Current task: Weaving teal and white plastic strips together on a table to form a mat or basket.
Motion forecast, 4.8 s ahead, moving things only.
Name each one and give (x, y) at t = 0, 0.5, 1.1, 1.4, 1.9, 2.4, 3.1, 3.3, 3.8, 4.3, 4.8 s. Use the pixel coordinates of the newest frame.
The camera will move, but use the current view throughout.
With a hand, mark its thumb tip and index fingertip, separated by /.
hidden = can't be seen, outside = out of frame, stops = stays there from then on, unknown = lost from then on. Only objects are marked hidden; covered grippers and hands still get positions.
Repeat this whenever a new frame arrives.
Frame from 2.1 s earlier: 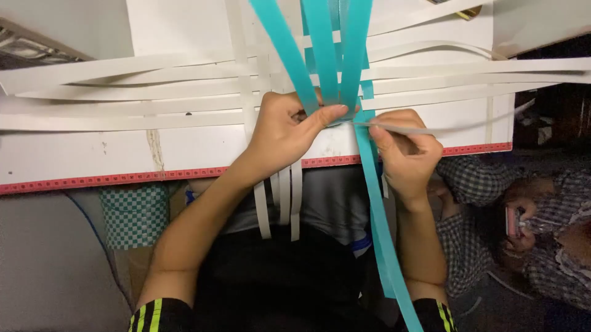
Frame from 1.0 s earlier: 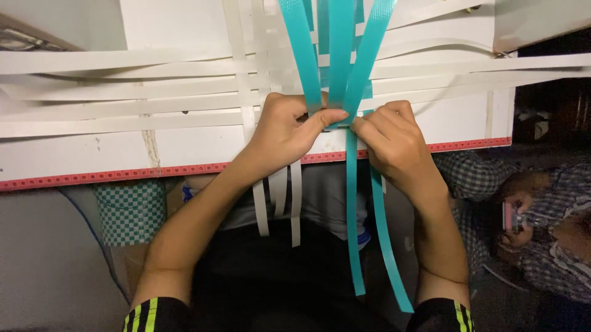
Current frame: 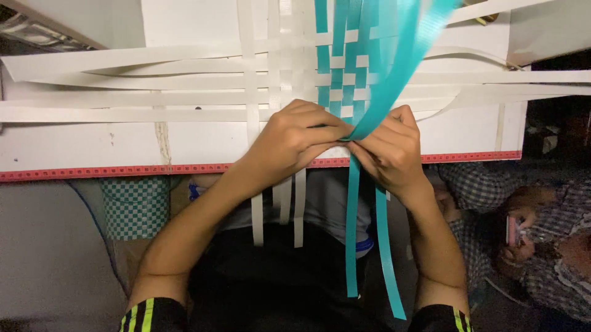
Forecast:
left hand: (345, 140)/(351, 133) (339, 127)/(335, 132) (343, 121)/(332, 139) (340, 125)/(330, 136) (333, 126)/(333, 132) (335, 135)/(331, 128) (334, 128)/(329, 131) (333, 125)/(332, 131) (341, 129)/(330, 134) (347, 133)/(332, 144) (350, 136)/(344, 140)
right hand: (347, 132)/(350, 141) (348, 125)/(349, 123) (339, 129)/(345, 124) (337, 132)/(345, 126) (331, 132)/(335, 126) (327, 131)/(332, 134) (332, 130)/(338, 136) (332, 127)/(334, 132) (334, 131)/(337, 127) (339, 133)/(345, 120) (338, 136)/(336, 127)

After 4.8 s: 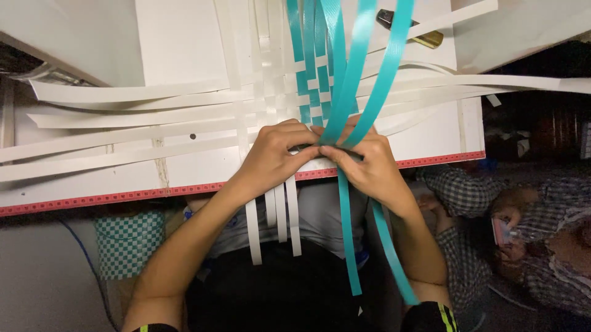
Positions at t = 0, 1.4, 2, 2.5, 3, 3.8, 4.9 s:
left hand: (327, 148)/(322, 152) (283, 193)/(298, 187) (295, 162)/(301, 160) (321, 163)/(312, 143) (317, 152)/(316, 147) (304, 122)/(304, 111) (306, 156)/(305, 159)
right hand: (317, 149)/(314, 141) (325, 150)/(319, 146) (324, 153)/(319, 146) (320, 153)/(322, 147) (325, 148)/(329, 154) (322, 149)/(328, 152) (320, 151)/(325, 156)

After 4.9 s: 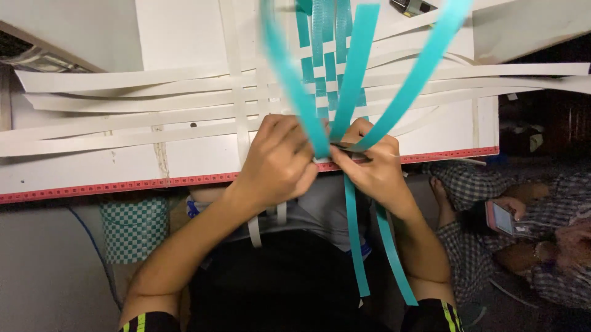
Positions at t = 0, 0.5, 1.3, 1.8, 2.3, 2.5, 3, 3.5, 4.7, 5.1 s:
left hand: (310, 149)/(310, 152) (316, 135)/(312, 132) (325, 139)/(317, 145) (328, 137)/(321, 146) (335, 145)/(327, 147) (351, 142)/(343, 146) (326, 124)/(323, 134) (336, 129)/(329, 139) (338, 132)/(327, 145) (338, 134)/(319, 145)
right hand: (325, 144)/(331, 149) (333, 140)/(333, 136) (327, 142)/(330, 139) (335, 144)/(337, 144) (341, 138)/(339, 141) (342, 140)/(339, 136) (358, 138)/(356, 142) (406, 177)/(401, 186) (329, 164)/(332, 143) (315, 152)/(330, 157)

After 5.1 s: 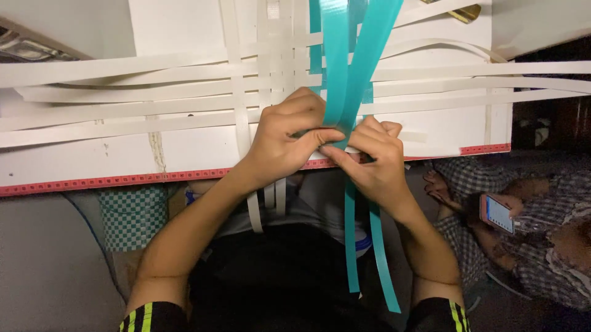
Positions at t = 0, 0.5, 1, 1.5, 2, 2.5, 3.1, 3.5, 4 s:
teal and white woven plastic strips: (309, 81) (307, 78) (309, 77) (308, 77) (307, 75) (311, 74) (318, 68) (319, 66) (312, 66)
left hand: (346, 131)/(325, 141) (343, 136)/(319, 148) (340, 130)/(309, 143) (339, 127)/(334, 135) (325, 128)/(326, 131) (326, 122)/(332, 131) (317, 103)/(337, 115) (333, 106)/(339, 115) (324, 99)/(339, 104)
right hand: (321, 148)/(336, 153) (333, 147)/(334, 145) (339, 143)/(349, 149) (341, 148)/(331, 146) (331, 148)/(330, 141) (352, 137)/(340, 133) (361, 128)/(345, 120) (360, 120)/(355, 129) (354, 129)/(339, 132)

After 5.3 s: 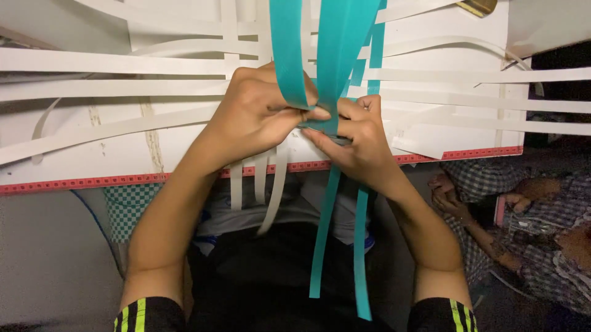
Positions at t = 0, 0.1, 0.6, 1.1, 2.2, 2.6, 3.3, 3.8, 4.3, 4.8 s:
left hand: (322, 110)/(328, 111) (324, 114)/(320, 118) (309, 134)/(310, 116) (342, 130)/(348, 134) (299, 110)/(306, 130) (318, 104)/(304, 124) (329, 110)/(338, 108) (307, 89)/(327, 78) (306, 123)/(324, 108) (323, 122)/(328, 129)
right hand: (305, 133)/(308, 135) (305, 131)/(304, 131) (307, 131)/(301, 134) (313, 134)/(342, 145) (329, 130)/(334, 130) (352, 121)/(344, 131) (351, 128)/(334, 128) (308, 115)/(313, 117) (294, 128)/(327, 133) (309, 113)/(324, 134)

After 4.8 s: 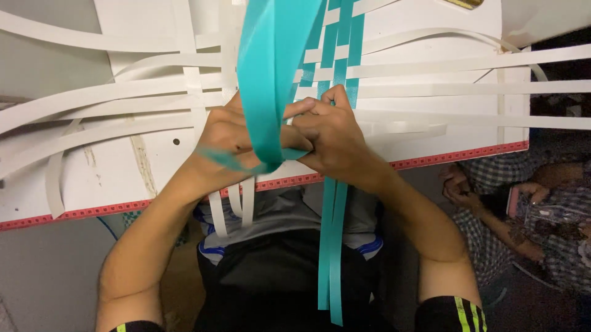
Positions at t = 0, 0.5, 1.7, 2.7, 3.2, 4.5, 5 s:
teal and white woven plastic strips: (281, 79) (280, 80) (268, 88) (271, 87) (265, 90) (268, 86) (268, 86)
left hand: (299, 144)/(306, 150) (190, 113)/(166, 137) (259, 103)/(258, 101) (275, 150)/(279, 145) (236, 115)/(223, 114) (286, 142)/(257, 116) (281, 134)/(254, 136)
right hand: (291, 130)/(309, 150) (271, 134)/(258, 119) (274, 139)/(267, 122) (279, 141)/(292, 144) (275, 142)/(263, 117) (279, 139)/(294, 147) (279, 143)/(285, 135)

